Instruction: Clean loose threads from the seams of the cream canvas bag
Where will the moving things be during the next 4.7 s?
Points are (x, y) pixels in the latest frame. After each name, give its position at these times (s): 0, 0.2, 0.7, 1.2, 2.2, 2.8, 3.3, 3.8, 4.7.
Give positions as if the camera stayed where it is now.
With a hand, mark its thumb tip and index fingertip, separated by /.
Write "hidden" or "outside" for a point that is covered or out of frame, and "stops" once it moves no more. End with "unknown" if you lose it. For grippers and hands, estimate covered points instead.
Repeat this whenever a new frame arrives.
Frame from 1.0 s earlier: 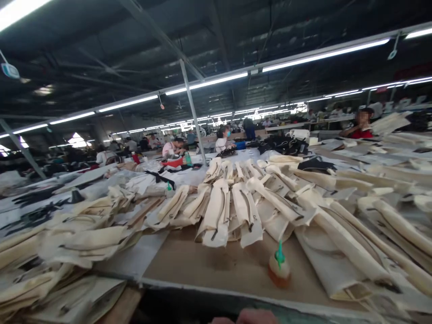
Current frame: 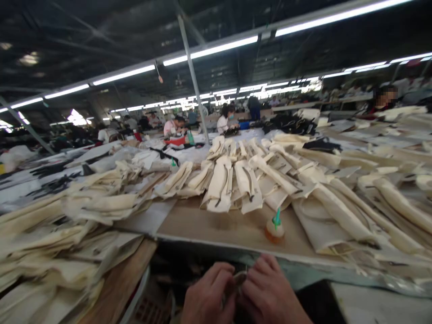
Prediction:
cream canvas bag: (239, 302) outside outside outside outside outside outside outside outside
right hand: (242, 282)/(249, 299) (243, 285)/(249, 301) (242, 288)/(243, 296) (243, 291)/(243, 300) (255, 286)/(246, 279) (264, 281)/(255, 281) (259, 278)/(256, 288) (260, 277)/(257, 287) (259, 270)/(252, 276)

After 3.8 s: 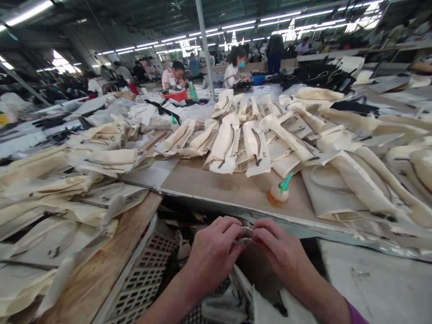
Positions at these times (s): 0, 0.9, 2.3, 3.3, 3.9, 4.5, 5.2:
cream canvas bag: (259, 288) (257, 278) (252, 289) (262, 283) (258, 282) (251, 300) (250, 293)
left hand: (240, 246)/(243, 240) (244, 229)/(249, 231) (241, 235)/(241, 244) (243, 231)/(231, 228) (245, 232)/(231, 229) (238, 243)/(227, 238) (235, 248)/(234, 235)
right hand: (259, 237)/(254, 244) (258, 230)/(250, 234) (254, 234)/(252, 242) (258, 247)/(256, 233) (254, 236)/(252, 246) (244, 248)/(234, 245) (249, 238)/(245, 246)

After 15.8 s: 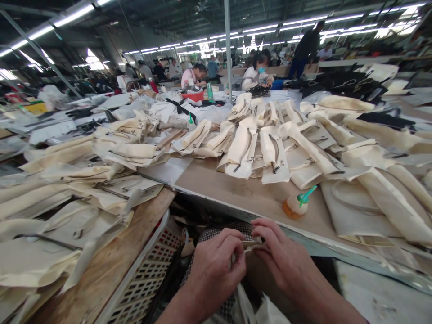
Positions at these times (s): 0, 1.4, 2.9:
cream canvas bag: (255, 297) (260, 311) (268, 294)
left hand: (236, 253)/(242, 261) (242, 263)/(253, 263) (248, 240)/(256, 245)
right hand: (265, 247)/(251, 237) (260, 255)/(249, 261) (262, 244)/(249, 237)

